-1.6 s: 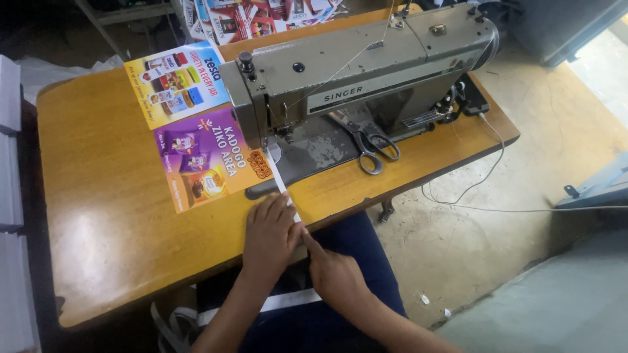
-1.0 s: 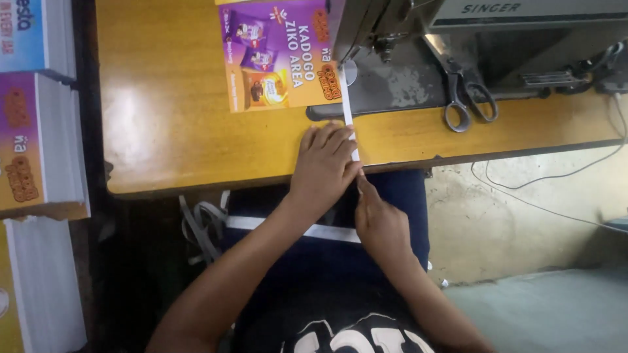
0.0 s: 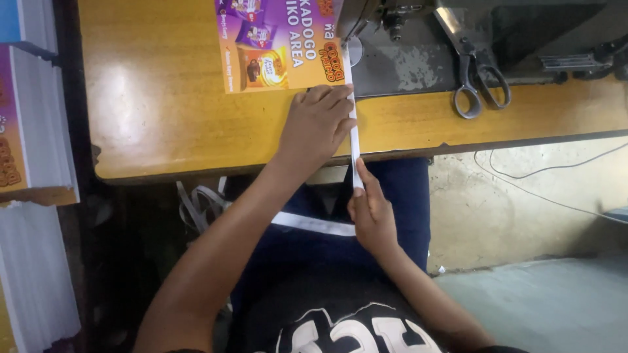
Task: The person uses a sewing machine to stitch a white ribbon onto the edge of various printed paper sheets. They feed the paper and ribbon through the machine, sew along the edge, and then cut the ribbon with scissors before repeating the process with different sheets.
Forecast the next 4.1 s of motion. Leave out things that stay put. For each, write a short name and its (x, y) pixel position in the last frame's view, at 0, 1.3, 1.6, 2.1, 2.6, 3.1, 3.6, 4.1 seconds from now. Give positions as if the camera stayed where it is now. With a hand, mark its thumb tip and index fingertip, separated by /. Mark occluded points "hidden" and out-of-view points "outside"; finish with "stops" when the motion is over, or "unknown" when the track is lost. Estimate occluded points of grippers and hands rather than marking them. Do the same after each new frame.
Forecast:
white ribbon: (355, 152) (357, 131) (357, 130) (352, 116) (355, 152) (358, 154) (357, 163) (356, 163)
left hand: (361, 121)/(353, 107) (366, 115)/(354, 96) (365, 113)/(351, 92) (352, 157)/(354, 145) (284, 245)/(279, 243) (44, 283)/outside (22, 303)/outside outside
right hand: (362, 191)/(360, 160) (362, 174)/(360, 140) (358, 170)/(357, 134) (361, 174)/(363, 150) (352, 181)/(362, 150) (364, 185)/(366, 154) (361, 186)/(362, 155) (360, 191)/(361, 156)

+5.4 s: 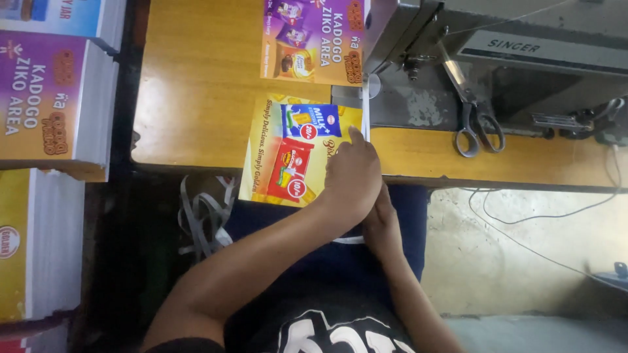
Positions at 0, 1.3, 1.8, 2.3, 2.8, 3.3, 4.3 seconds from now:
white ribbon: (367, 132) (371, 158) (369, 158) (368, 154) (370, 153) (370, 129) (369, 129)
yellow biscuit advert sheet: (302, 150) (310, 147) (309, 145) (309, 145) (309, 142) (312, 112) (308, 104)
purple Kadogo advert sheet: (312, 37) (312, 37) (312, 37) (312, 37) (312, 37) (312, 37) (315, 3)
left hand: (366, 173)/(359, 141) (367, 154)/(367, 143) (363, 147)/(373, 129) (377, 158)/(369, 133) (376, 151)/(371, 129) (378, 120)/(371, 95) (377, 131)/(372, 106)
right hand: (358, 198)/(366, 175) (372, 191)/(372, 167) (363, 194)/(366, 169) (363, 195)/(364, 175) (370, 188)/(367, 169) (373, 156)/(371, 139) (366, 182)/(366, 155)

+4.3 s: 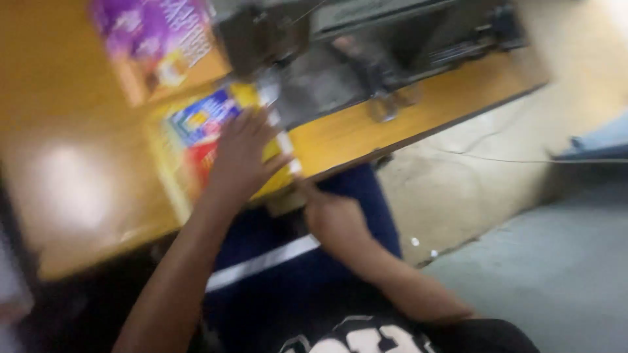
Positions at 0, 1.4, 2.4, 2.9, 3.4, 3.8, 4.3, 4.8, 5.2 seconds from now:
white ribbon: (289, 155) (291, 159) (293, 164) (291, 163) (294, 165) (301, 179) (315, 218) stops
yellow biscuit advert sheet: (218, 147) (193, 151) (193, 154) (200, 168) (204, 175) (198, 186) (204, 192) (211, 193) (208, 180)
purple Kadogo advert sheet: (162, 44) (169, 90) (162, 106) (156, 118) (128, 128) (99, 190) (152, 313) stops
left hand: (297, 156)/(282, 130) (293, 151)/(278, 129) (298, 167)/(289, 152) (286, 183)/(295, 173) (291, 181)/(295, 169) (300, 190)/(299, 175) (300, 188)/(298, 179) (314, 191)/(302, 176) (326, 218)/(312, 198)
right hand: (311, 207)/(299, 181) (316, 207)/(301, 177) (312, 202)/(300, 179) (312, 201)/(302, 178) (309, 194)/(302, 171) (308, 199)/(298, 179) (332, 251)/(323, 221) (329, 257)/(318, 228) (337, 266)/(324, 237)

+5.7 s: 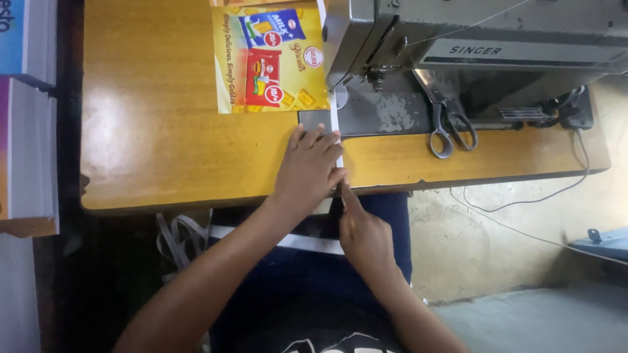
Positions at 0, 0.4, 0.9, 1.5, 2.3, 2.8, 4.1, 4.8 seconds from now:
white ribbon: (339, 162) (339, 153) (341, 165) (344, 179) stops
left hand: (352, 172)/(343, 150) (350, 159)/(342, 139) (342, 155)/(336, 137) (319, 214)/(322, 185) (312, 219)/(322, 194) (313, 219)/(323, 195) (316, 215)/(322, 190) (315, 214)/(322, 189)
right hand: (345, 216)/(341, 187) (347, 203)/(341, 174) (345, 198)/(342, 173) (351, 202)/(347, 178) stops

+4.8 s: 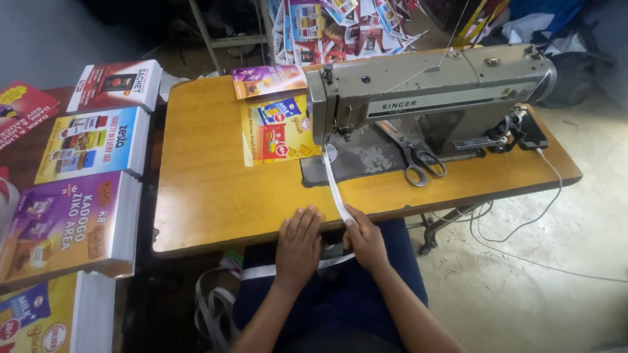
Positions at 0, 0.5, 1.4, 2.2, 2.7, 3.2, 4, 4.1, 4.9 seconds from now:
red soy sauce advert sheet: hidden hidden hidden hidden hidden outside outside outside (108, 210)
left hand: (320, 237)/(321, 213) (320, 237)/(321, 214) (319, 237)/(321, 213) (319, 237)/(321, 214) (319, 248)/(321, 220) (200, 290)/(193, 270) outside outside (150, 219)/(155, 212)

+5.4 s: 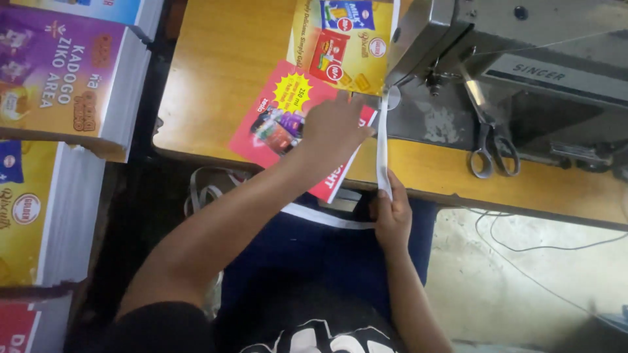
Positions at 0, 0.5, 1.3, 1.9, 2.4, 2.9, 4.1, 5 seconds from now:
red soy sauce advert sheet: (299, 130) (316, 136) (328, 152) (332, 152) (333, 157) (331, 158) (328, 149) (324, 148)
left hand: (366, 134)/(354, 114) (341, 203)/(354, 167) (369, 195)/(369, 171) (378, 159)/(369, 160) (379, 169)/(369, 162) (379, 168)/(369, 162) (378, 165)/(376, 144) (380, 163)/(382, 140)
right hand: (382, 192)/(387, 170) (379, 193)/(385, 167) (378, 196)/(384, 172) (377, 202)/(383, 177) (384, 202)/(384, 176) (382, 204)/(385, 177) (377, 201)/(385, 177) (368, 206)/(373, 179)

